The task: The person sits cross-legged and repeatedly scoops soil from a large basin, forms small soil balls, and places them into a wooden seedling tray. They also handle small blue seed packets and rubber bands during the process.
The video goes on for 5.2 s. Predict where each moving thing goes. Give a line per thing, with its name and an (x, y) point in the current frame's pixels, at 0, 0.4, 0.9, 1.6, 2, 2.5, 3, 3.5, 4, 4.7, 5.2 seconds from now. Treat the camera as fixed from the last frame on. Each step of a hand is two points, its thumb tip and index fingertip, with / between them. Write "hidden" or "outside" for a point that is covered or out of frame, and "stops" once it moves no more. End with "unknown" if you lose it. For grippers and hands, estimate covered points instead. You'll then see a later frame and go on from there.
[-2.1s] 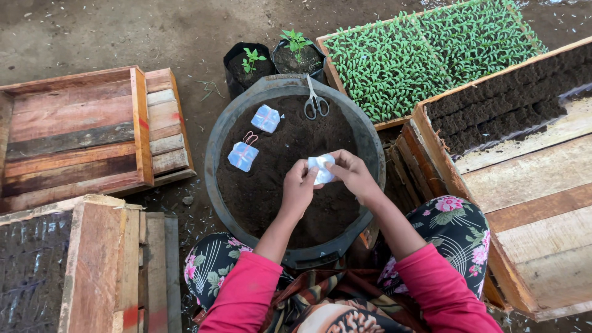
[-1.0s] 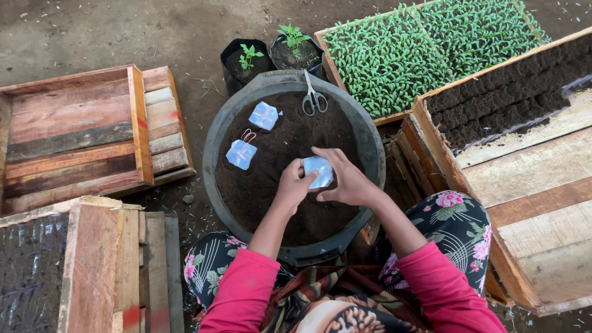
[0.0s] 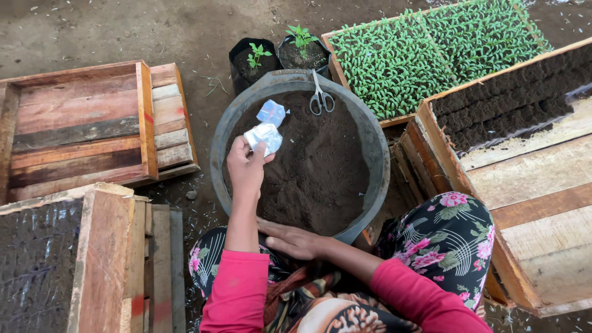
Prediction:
folded stack of small bluish plastic bags: (264, 139) (271, 145) (273, 145) (296, 162) (303, 167) (297, 164) (290, 166) stops
left hand: (260, 142)/(260, 139) (266, 148)/(265, 147) (268, 145)/(265, 144) (293, 172)/(292, 164) (295, 175)/(298, 172) (296, 175)/(292, 168) (289, 169)/(282, 168) (308, 168)/(309, 165) (312, 166)/(311, 165) (317, 170)/(315, 166) (313, 173)/(315, 163)
right hand: (268, 241)/(250, 226) (299, 193)/(288, 177) (273, 165)/(283, 162) (310, 129)/(307, 121) (293, 139)/(283, 147) (301, 177)/(303, 161) (329, 172)/(326, 175) (327, 173)/(332, 155) (337, 168)/(340, 157) (344, 174)/(353, 167) (343, 154)/(340, 157)

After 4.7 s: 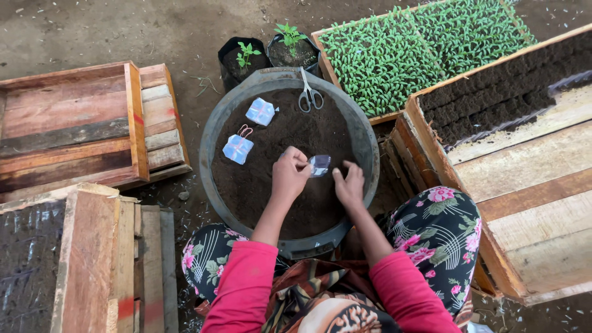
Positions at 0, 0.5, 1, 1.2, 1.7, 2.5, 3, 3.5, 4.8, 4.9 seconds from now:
small clear plastic seedling bag: (319, 166) (307, 166) (308, 166) (309, 167) (309, 167) (317, 169) (318, 166) (310, 167) (435, 127) (495, 109)
left hand: (307, 165)/(305, 162) (304, 169)/(306, 159) (315, 175)/(314, 166) (317, 176)/(312, 167) (312, 174)/(309, 164) (319, 184)/(318, 162) (322, 184)/(322, 166) (323, 178)/(325, 161) (286, 162)/(283, 147) (278, 167)/(270, 150)
right hand: (335, 170)/(345, 163) (334, 149)/(332, 153) (343, 128)/(328, 129) (339, 124)/(328, 128) (321, 155)/(313, 157) (328, 169)/(325, 167) (331, 166)/(329, 163) (314, 187)/(316, 174) (426, 140)/(430, 121) (485, 115)/(496, 99)

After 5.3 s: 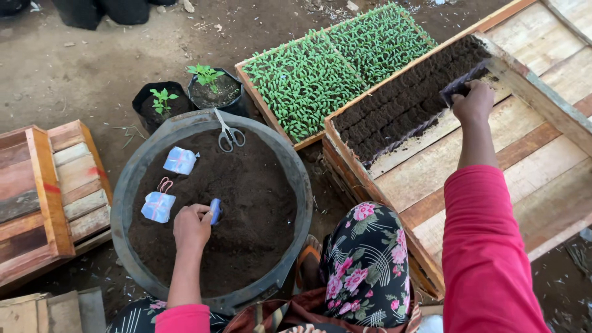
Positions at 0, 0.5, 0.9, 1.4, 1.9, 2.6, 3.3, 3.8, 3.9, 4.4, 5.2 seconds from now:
small clear plastic seedling bag: hidden hidden hidden (231, 204) (242, 206) (238, 208) (240, 203) (238, 204) (239, 205) (242, 210) (246, 208)
left hand: (210, 214)/(209, 211) (208, 213)/(206, 215) (203, 210)/(203, 210) (227, 202)/(232, 203) (233, 209)/(230, 207) (230, 205)/(225, 200) (235, 206)/(235, 203) (235, 208)/(235, 195) (232, 210)/(234, 196) (234, 209)/(242, 201) (254, 217)/(248, 209)
right hand: (454, 94)/(463, 89) (417, 93)/(416, 82) (264, 161)/(261, 144) (233, 208)/(235, 202) (259, 186)/(266, 180) (254, 183)/(265, 182) (261, 200)/(261, 195) (269, 182)/(272, 179) (263, 178)/(258, 180) (282, 170)/(273, 168) (257, 163)/(246, 168)

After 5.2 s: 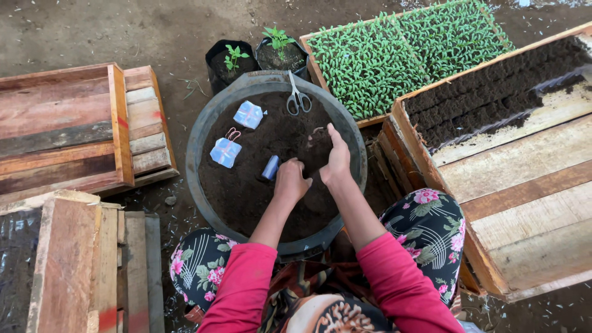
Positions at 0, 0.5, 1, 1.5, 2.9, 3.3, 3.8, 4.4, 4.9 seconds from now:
small clear plastic seedling bag: (304, 169) (304, 169) (308, 171) (308, 168) (417, 125) (561, 97) hidden hidden hidden
small clear plastic seedling bag: hidden hidden hidden hidden hidden hidden hidden (277, 167) (299, 162)
left hand: (309, 180)/(304, 171) (302, 176)/(305, 166) (301, 183)/(304, 160) (322, 183)/(321, 167) (279, 168)/(274, 150) (266, 171)/(268, 165) (265, 165)/(264, 170) (275, 158)/(274, 159) (294, 160)/(293, 159)
right hand: (329, 126)/(316, 129) (315, 169)/(309, 169) (319, 172)/(314, 171) (318, 167)/(314, 158) (408, 137)/(415, 118) (556, 100)/(568, 97) (539, 104)/(536, 97) (309, 153)/(306, 145) (306, 151)/(305, 146)

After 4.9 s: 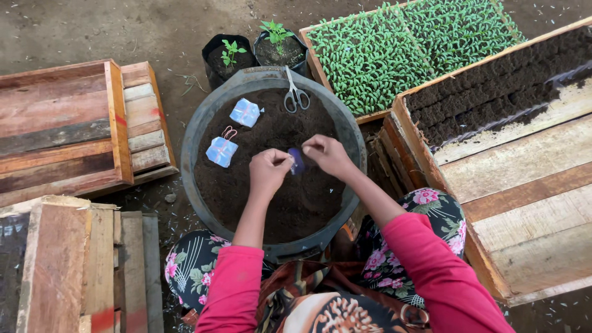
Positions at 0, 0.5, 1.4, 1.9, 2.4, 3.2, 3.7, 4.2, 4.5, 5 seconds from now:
small clear plastic seedling bag: (295, 161) (292, 161) (295, 164) (296, 165) (299, 165) (294, 165) (299, 166) (344, 152) (531, 91) (555, 90)
left hand: (290, 159)/(289, 158) (293, 165)/(294, 157) (307, 176)/(301, 169) (298, 174)/(298, 163) (293, 172)/(292, 149) (302, 176)/(305, 161) (302, 173)/(302, 163) (309, 174)/(306, 152) (263, 170)/(257, 157) (262, 169)/(263, 167)
right hand: (303, 150)/(302, 145) (311, 148)/(313, 150) (327, 123)/(314, 127) (305, 160)/(297, 161) (310, 170)/(308, 167) (309, 175)/(306, 164) (311, 166)/(303, 158) (343, 160)/(342, 140) (519, 96)/(538, 84) (557, 107)/(551, 90)

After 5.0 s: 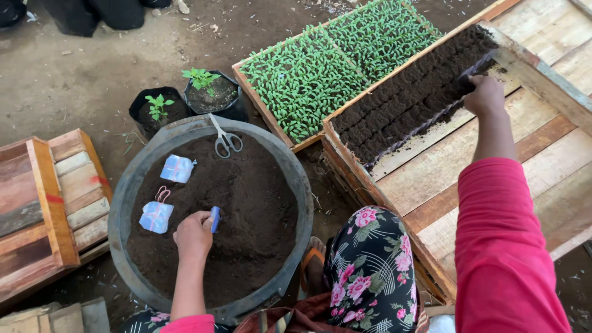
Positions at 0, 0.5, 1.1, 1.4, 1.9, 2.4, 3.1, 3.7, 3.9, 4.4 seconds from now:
small clear plastic seedling bag: hidden hidden (230, 220) (242, 208) (234, 211) (239, 211) (240, 214) (240, 217) (238, 222) (280, 206)
left hand: (210, 220)/(212, 217) (211, 220)/(209, 212) (228, 207)/(229, 213) (233, 214)/(230, 208) (235, 212)/(236, 204) (242, 217)/(238, 208) (245, 221)/(239, 211) (236, 223)/(232, 205) (245, 232)/(244, 218) (265, 228)/(251, 187)
right hand: (473, 98)/(465, 83) (350, 95)/(362, 78) (229, 219)/(229, 212) (252, 188)/(251, 181) (253, 189)/(257, 187) (255, 170)/(245, 179) (242, 183)/(231, 186) (258, 212)/(249, 213) (255, 214)/(247, 218) (280, 214)/(277, 191)

